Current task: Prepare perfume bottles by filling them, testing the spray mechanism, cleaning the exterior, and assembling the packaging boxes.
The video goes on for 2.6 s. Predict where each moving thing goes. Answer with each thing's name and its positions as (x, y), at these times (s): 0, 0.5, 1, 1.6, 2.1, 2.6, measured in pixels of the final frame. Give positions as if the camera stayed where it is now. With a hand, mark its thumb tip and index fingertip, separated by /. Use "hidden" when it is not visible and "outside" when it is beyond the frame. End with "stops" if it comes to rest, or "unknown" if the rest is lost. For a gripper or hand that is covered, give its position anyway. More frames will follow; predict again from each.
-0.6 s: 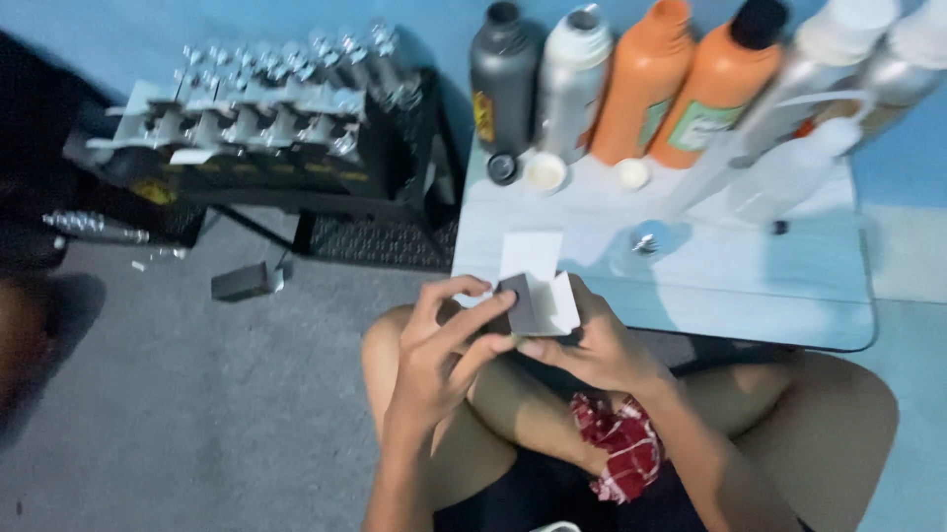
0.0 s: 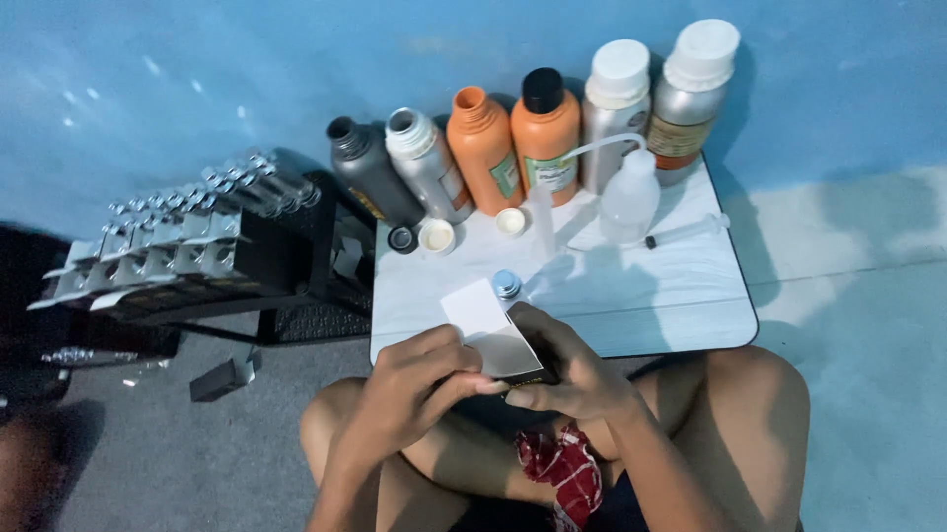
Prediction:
black cardboard perfume box with white inner flaps: (506, 352) (508, 376) (504, 352) (492, 342) (497, 312) (492, 316)
left hand: (488, 381)/(476, 385) (523, 444)/(487, 393) (503, 405)/(471, 357) (466, 328)/(453, 304) (502, 343)/(483, 323) (506, 334)/(496, 360)
right hand: (512, 394)/(495, 333) (514, 419)/(487, 338) (512, 394)/(500, 315) (477, 378)/(488, 309) (495, 351)/(511, 301) (504, 350)/(505, 305)

